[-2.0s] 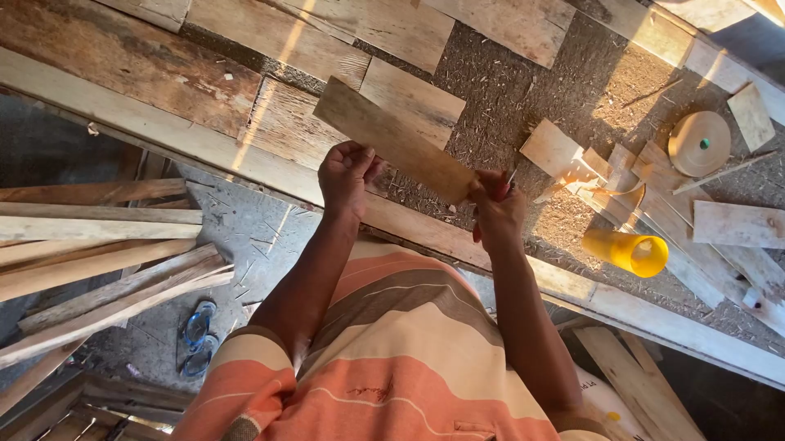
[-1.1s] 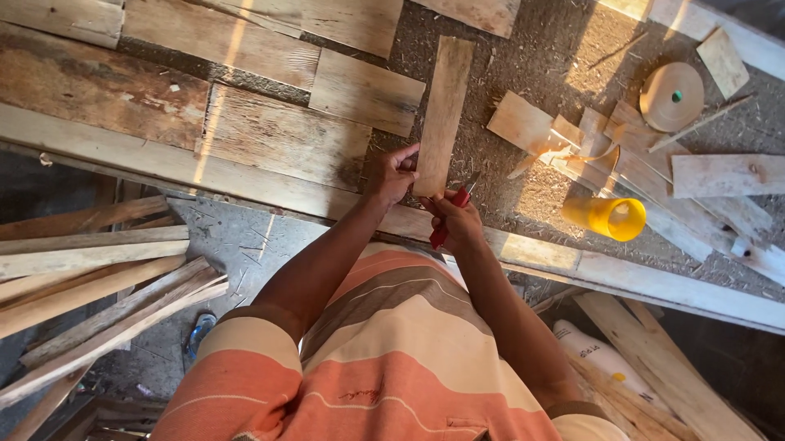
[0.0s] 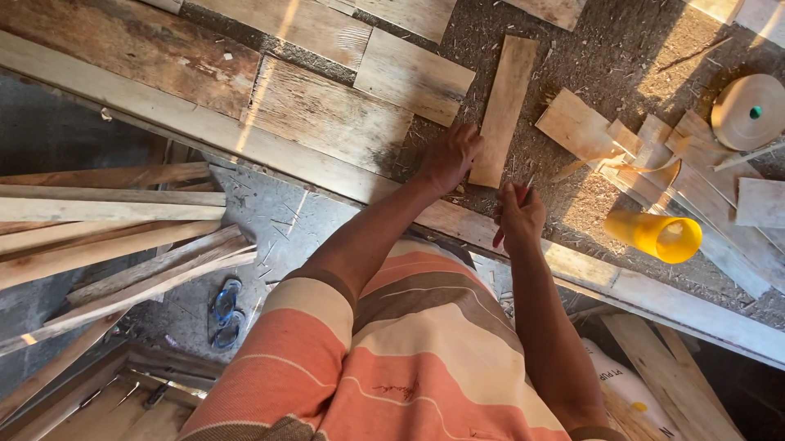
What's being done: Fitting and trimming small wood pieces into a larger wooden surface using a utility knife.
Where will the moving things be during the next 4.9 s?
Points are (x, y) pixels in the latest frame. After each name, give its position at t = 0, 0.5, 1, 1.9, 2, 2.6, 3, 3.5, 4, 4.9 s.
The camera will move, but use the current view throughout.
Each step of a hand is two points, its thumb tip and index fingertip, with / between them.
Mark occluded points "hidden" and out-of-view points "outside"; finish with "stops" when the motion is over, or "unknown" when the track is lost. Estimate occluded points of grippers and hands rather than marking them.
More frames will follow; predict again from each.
red utility knife: (515, 211) (519, 121) (516, 74) (515, 69) (513, 70) (516, 69) (513, 72) (514, 77) (512, 91) (505, 124)
left hand: (471, 159)/(479, 137) (466, 151)/(482, 126) (463, 183)/(483, 122) (466, 188)/(485, 118) (467, 187)/(487, 117) (466, 173)/(489, 120) (468, 188)/(489, 121) (470, 186)/(492, 118) (466, 182)/(491, 119) (468, 171)/(496, 122)
right hand: (507, 187)/(505, 191) (512, 127)/(526, 115) (520, 78)/(516, 64) (515, 80)/(514, 59) (517, 81)/(517, 58) (520, 76)/(517, 58) (523, 84)/(513, 62) (520, 86)/(515, 67) (519, 105)/(516, 79) (509, 144)/(515, 114)

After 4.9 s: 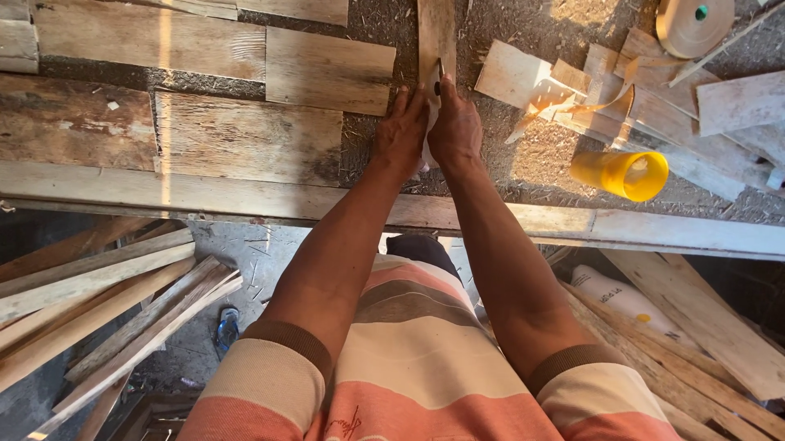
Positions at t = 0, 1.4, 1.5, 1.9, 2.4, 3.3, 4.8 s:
red utility knife: (439, 92) (441, 139) (441, 144) (441, 155) (445, 175) (481, 181) (506, 155)
left hand: (416, 151)/(430, 92) (421, 172)/(426, 95) (419, 171)/(427, 95) (417, 168)/(428, 94) (385, 129)/(427, 91) (421, 163)/(428, 90) (430, 129)/(430, 130)
right hand: (450, 111)/(446, 78) (447, 160)/(442, 129) (447, 165)/(442, 134) (449, 172)/(445, 145) (447, 188)/(443, 163) (479, 190)/(483, 171) (451, 169)/(442, 161)

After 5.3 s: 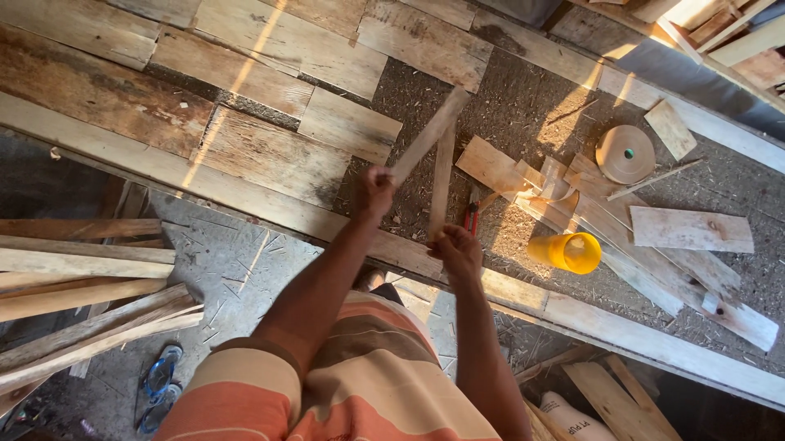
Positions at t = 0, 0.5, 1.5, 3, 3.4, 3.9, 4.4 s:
thin wood veneer strip: (426, 138) (295, 95) (262, 142) (228, 111) stops
narrow wood veneer offcut: (442, 178) (454, 211) (484, 160) stops
left hand: (391, 174)/(391, 175) (276, 144)/(272, 142) (238, 156)/(208, 111) (196, 130)/(179, 97) (197, 131)/(185, 99) stops
right hand: (439, 233)/(438, 229) (466, 264)/(463, 259) (324, 153)/(327, 157) (282, 124)/(294, 126) (290, 131)/(299, 129) (284, 136)/(290, 134) (281, 130)/(290, 133)

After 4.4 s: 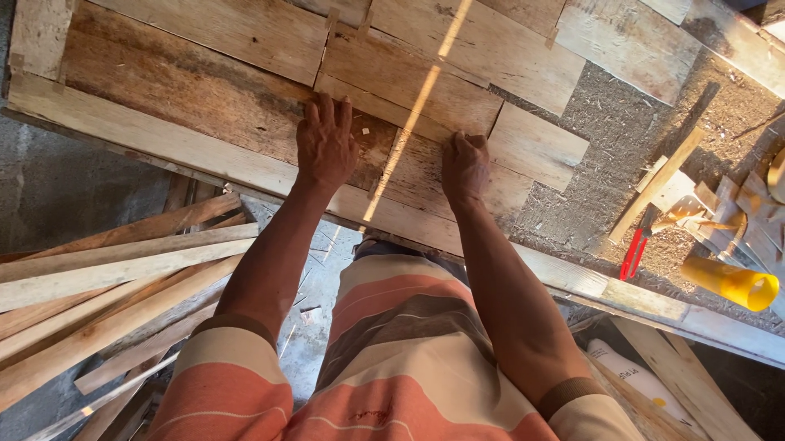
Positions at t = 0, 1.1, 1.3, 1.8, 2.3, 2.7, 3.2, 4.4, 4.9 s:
left hand: (350, 135)/(343, 93) (371, 126)/(375, 83) (372, 127)/(374, 84) (383, 115)/(372, 85) (384, 112)/(371, 83) (398, 117)/(369, 84) (397, 118)/(372, 85) (389, 112)/(373, 80) (409, 106)/(389, 40)
right hand: (448, 140)/(452, 140) (446, 143)/(454, 139) (447, 144)/(455, 137) (444, 144)/(452, 139) (444, 144)/(451, 136) (445, 153)/(450, 130) (439, 161)/(448, 125) (429, 165)/(438, 122) (429, 164)/(438, 122)

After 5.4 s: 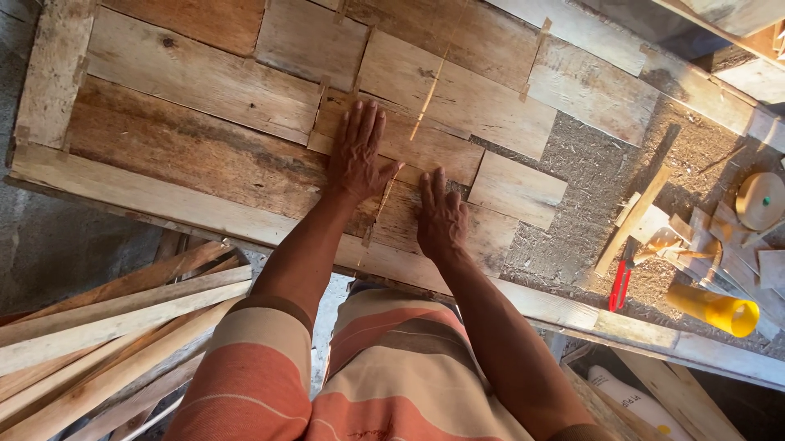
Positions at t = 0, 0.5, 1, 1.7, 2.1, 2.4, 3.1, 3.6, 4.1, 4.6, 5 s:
left hand: (404, 162)/(379, 107) (405, 163)/(380, 104) (408, 172)/(381, 105) (406, 159)/(382, 103) (383, 155)/(360, 111) (367, 191)/(347, 155) stops
right hand: (422, 211)/(427, 173) (419, 214)/(428, 173) (413, 215)/(439, 178) (457, 265)/(473, 239) (460, 223)/(475, 201) (435, 222)/(448, 193) (433, 223)/(444, 195) (449, 225)/(461, 198) (453, 230)/(463, 206) (413, 224)/(429, 182) (411, 220)/(430, 182)

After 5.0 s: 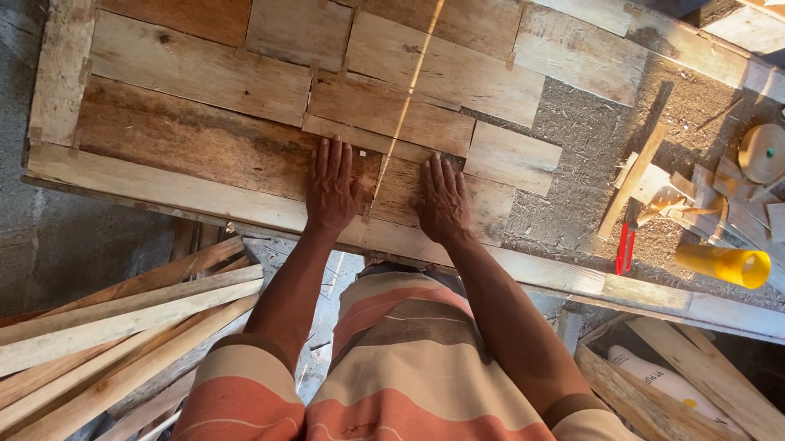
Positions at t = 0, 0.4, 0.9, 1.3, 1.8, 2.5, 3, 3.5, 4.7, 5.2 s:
red utility knife: (627, 241) (627, 241) (627, 241) (627, 241) (627, 241) (627, 241) (627, 241) (654, 231) (741, 276) (728, 266)
left hand: (362, 176)/(345, 141) (363, 177)/(345, 141) (361, 177)/(343, 142) (361, 177)/(354, 144) (369, 174)/(354, 142) (367, 174)/(346, 138) (413, 191)/(386, 155) (585, 217)/(577, 179) (620, 216)/(628, 212) (618, 225)/(631, 217)
right hand: (412, 200)/(427, 160) (410, 201)/(426, 161) (407, 200)/(416, 153) (406, 199)/(413, 155) (401, 197)/(411, 154) (439, 221)/(456, 185) (596, 239)/(626, 234) (620, 236)/(622, 233) (680, 280)/(681, 275) (676, 265)/(674, 259)

